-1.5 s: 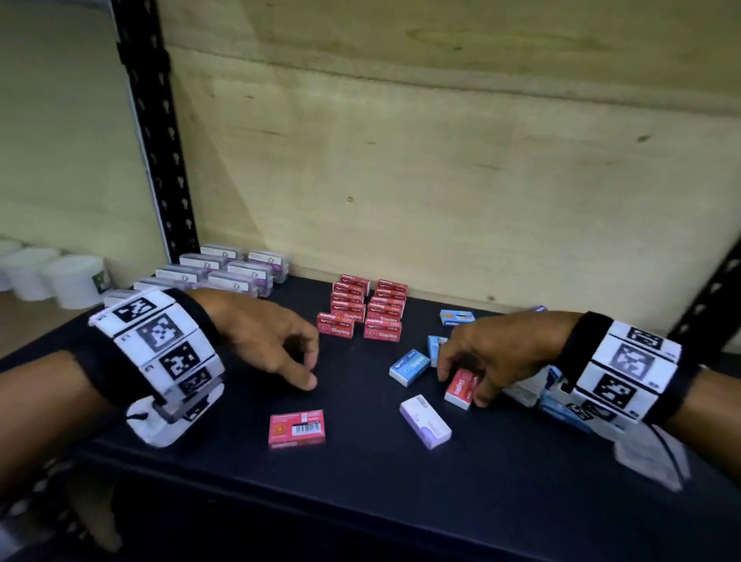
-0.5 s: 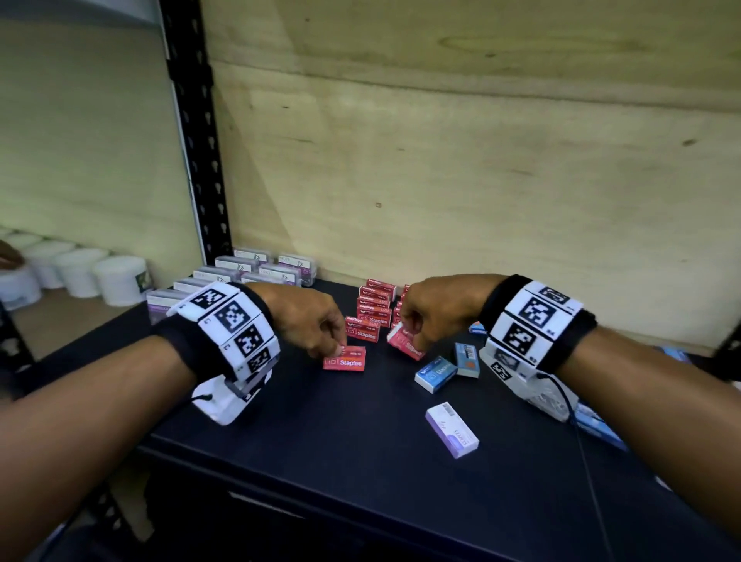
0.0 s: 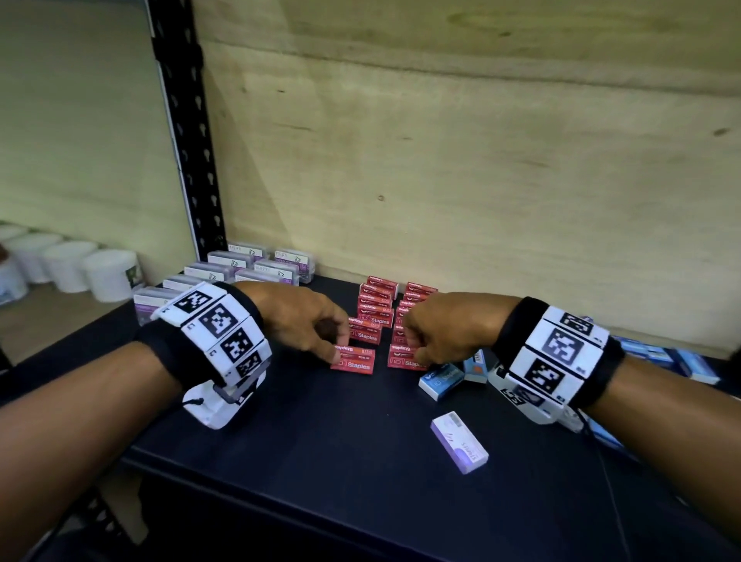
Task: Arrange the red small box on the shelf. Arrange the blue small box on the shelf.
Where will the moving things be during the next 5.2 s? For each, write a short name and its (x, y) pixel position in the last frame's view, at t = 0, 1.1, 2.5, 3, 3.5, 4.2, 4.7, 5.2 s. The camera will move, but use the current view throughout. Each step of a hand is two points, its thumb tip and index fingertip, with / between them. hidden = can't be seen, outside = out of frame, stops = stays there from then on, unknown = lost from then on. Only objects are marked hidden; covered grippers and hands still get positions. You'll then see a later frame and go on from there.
red staples box: (353, 360) (358, 345) hidden hidden hidden hidden (361, 350) (361, 350)
blue staples box: (441, 381) (441, 381) (441, 381) (448, 386) (454, 386) (499, 334) (499, 304) (510, 315)
blue staples box: (476, 366) (476, 366) (476, 366) (476, 366) (491, 354) (570, 303) (562, 310) (550, 306)
left hand: (343, 361)/(345, 352) (350, 342)/(347, 330) (398, 356)/(378, 345) (445, 392)/(411, 385) (448, 398)/(421, 386) (494, 333)/(494, 322) (491, 304)/(487, 297) (503, 312)/(500, 306)
right hand: (414, 355)/(423, 349) (406, 351)/(414, 351) (465, 353)/(457, 331) (502, 385)/(475, 343) (502, 377)/(476, 343) (573, 301)/(562, 298) (562, 314)/(551, 301) (548, 325)/(540, 310)

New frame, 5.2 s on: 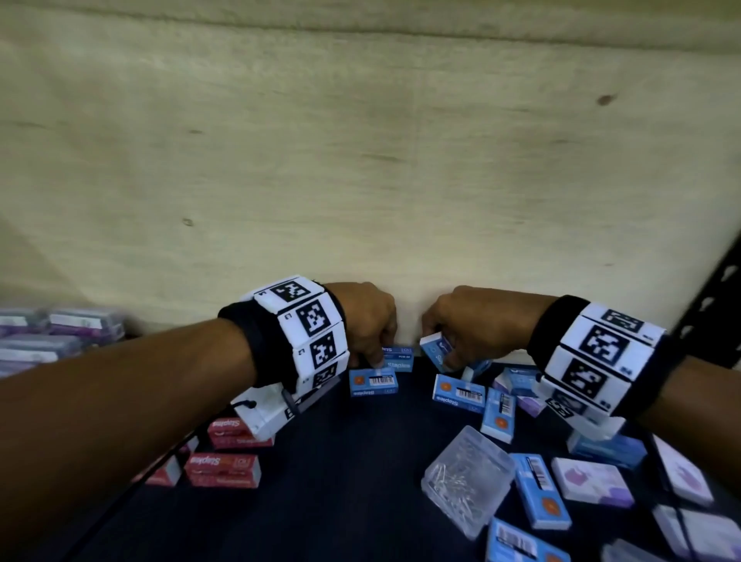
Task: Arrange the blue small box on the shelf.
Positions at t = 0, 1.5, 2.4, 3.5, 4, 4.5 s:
blue staples box: (373, 381) (373, 381) (368, 420) (357, 414) (366, 415) (368, 411)
blue staples box: (460, 393) (460, 393) (432, 402) (417, 413) (426, 413) (426, 413)
blue staples box: (477, 369) (477, 368) hidden hidden (455, 393) (452, 388)
left hand: (386, 358)/(386, 345) (374, 330)/(352, 336) (353, 421)/(354, 393) (357, 411)/(348, 401) (356, 425)/(360, 398) (361, 412)/(365, 389)
right hand: (442, 368)/(433, 346) (492, 362)/(474, 353) (444, 417)/(438, 390) (423, 433)/(430, 406) (465, 417)/(464, 381) (461, 380)/(445, 371)

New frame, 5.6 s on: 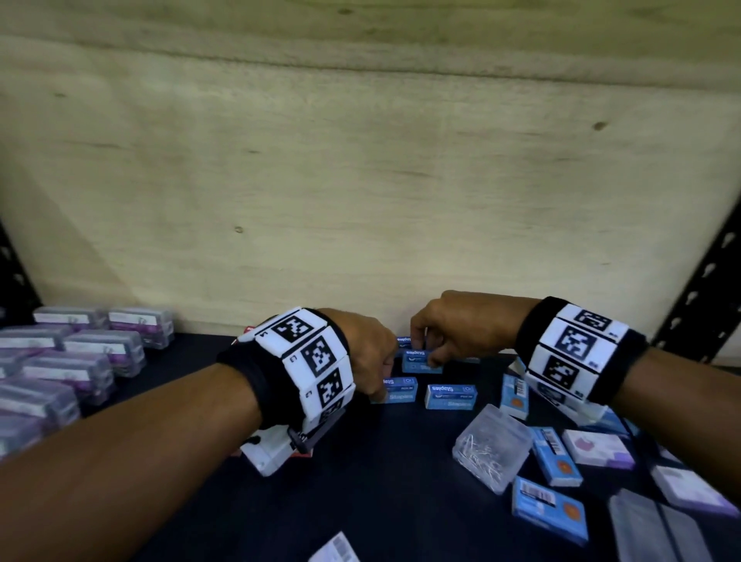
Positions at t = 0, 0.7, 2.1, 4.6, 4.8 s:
blue staples box: (398, 389) (414, 383) hidden (423, 378) (423, 378)
blue staples box: (450, 396) (448, 396) hidden (463, 360) (463, 360)
blue staples box: (515, 396) (515, 396) (522, 397) hidden (421, 402)
blue staples box: (568, 376) (568, 376) (541, 368) (468, 383) (470, 383)
left hand: (390, 393)/(382, 378) (410, 379)/(407, 359) (533, 395)/(487, 380) unknown
right hand: (425, 363)/(416, 347) (462, 404)/(461, 386) (557, 386)/(539, 358) (481, 388)/(487, 372) (482, 389)/(489, 375)

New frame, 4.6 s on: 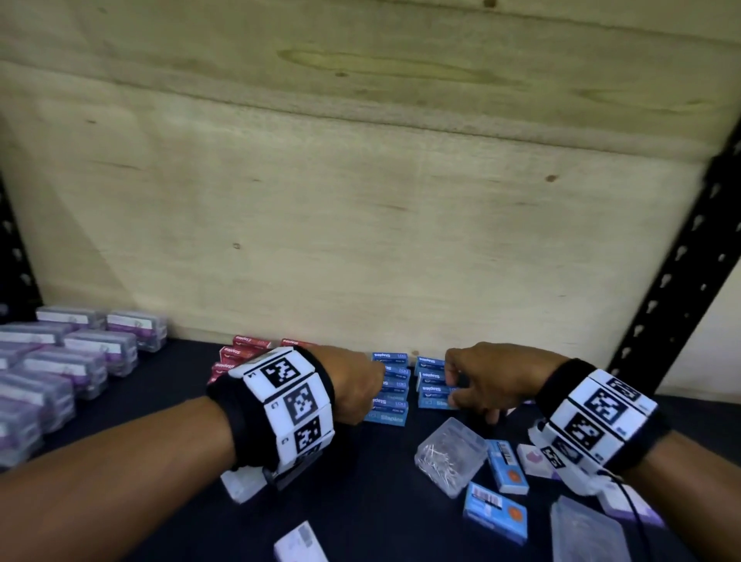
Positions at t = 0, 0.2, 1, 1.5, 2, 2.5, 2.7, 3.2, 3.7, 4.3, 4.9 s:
clear plastic paper clip case: (452, 457) (452, 457) (452, 457) (449, 455) (481, 418) (675, 448) (697, 465) (652, 425) (412, 374) (114, 435) (15, 501)
clear plastic paper clip case: (589, 533) (589, 533) (589, 533) (589, 533) (589, 533) (588, 556) (613, 549) (585, 511) (329, 417) outside outside
right hand: (447, 402)/(453, 389) (447, 404)/(455, 391) (456, 418)/(453, 394) (464, 480)/(425, 432) (486, 445)/(468, 405) (630, 405)/(699, 468) (648, 424)/(721, 479) (628, 409)/(672, 456) (414, 362)/(420, 366) (109, 430)/(141, 411) (13, 510)/(64, 466)

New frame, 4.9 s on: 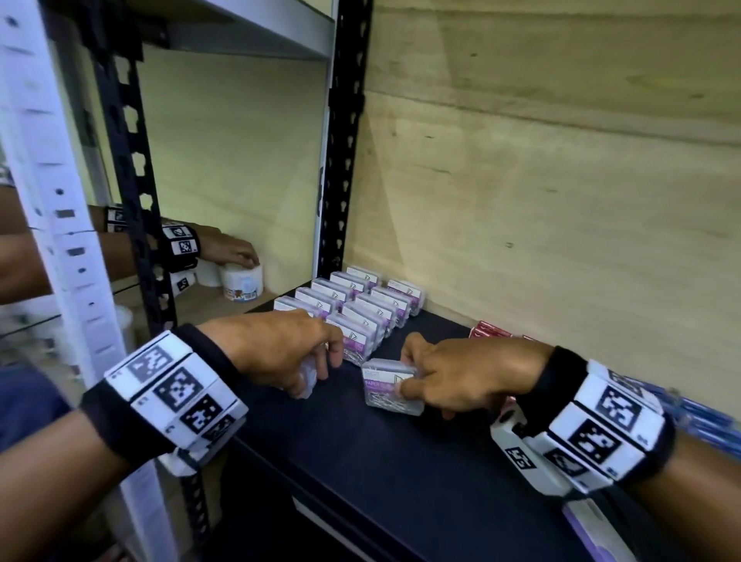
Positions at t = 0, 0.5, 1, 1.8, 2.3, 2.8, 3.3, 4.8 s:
clear plastic paper clip case: (393, 387) (376, 382) (364, 377) (331, 361) (325, 356) (324, 355) (326, 355) hidden
clear plastic paper clip case: (306, 377) (279, 360) (284, 353) (277, 341) (278, 337) (279, 337) (276, 330) hidden
left hand: (302, 389)/(338, 366) (278, 370)/(302, 325) (278, 365)/(302, 327) (264, 349)/(279, 310) (259, 342)/(272, 300) (259, 340)/(271, 302) (281, 333)/(264, 274) outside
right hand: (398, 392)/(411, 376) (391, 405)/(385, 365) (381, 392)/(386, 376) (341, 378)/(346, 362) (338, 370)/(340, 358) (336, 370)/(341, 358) (360, 361)/(366, 336) outside

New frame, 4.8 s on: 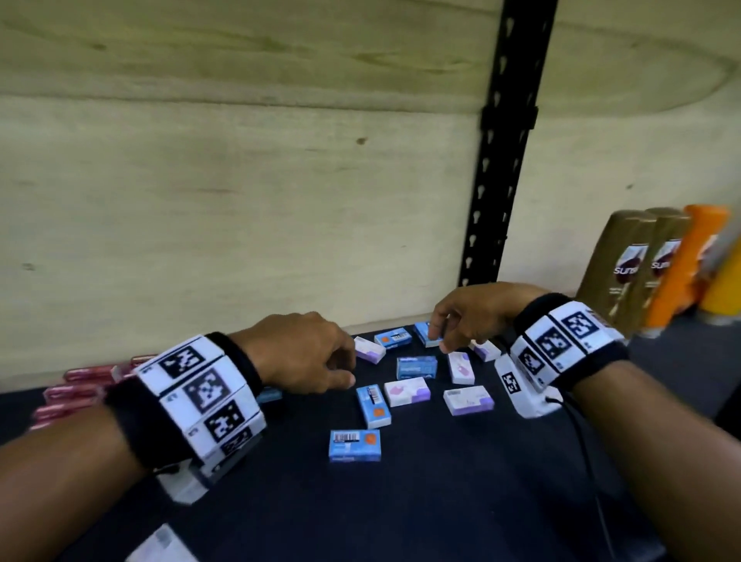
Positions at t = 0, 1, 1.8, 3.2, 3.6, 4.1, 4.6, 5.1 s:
blue staples box: (416, 367) (373, 356) (225, 432) (253, 418) (255, 416) (253, 416) hidden hidden
blue staples box: (426, 334) (418, 317) (325, 379) (308, 383) stops
left hand: (361, 380)/(355, 368) (368, 352)/(369, 344) (237, 416)/(256, 403) (236, 421)/(230, 403) (241, 418)/(231, 403) (235, 435)/(234, 388) (298, 461)/(293, 435) (338, 468)/(332, 427)
right hand: (441, 351)/(434, 341) (422, 337)/(411, 309) (340, 384)/(319, 367) (323, 379)/(332, 374) (320, 382)/(336, 380) (323, 386)/(333, 373) (397, 429)/(359, 390) (395, 428)/(359, 389)

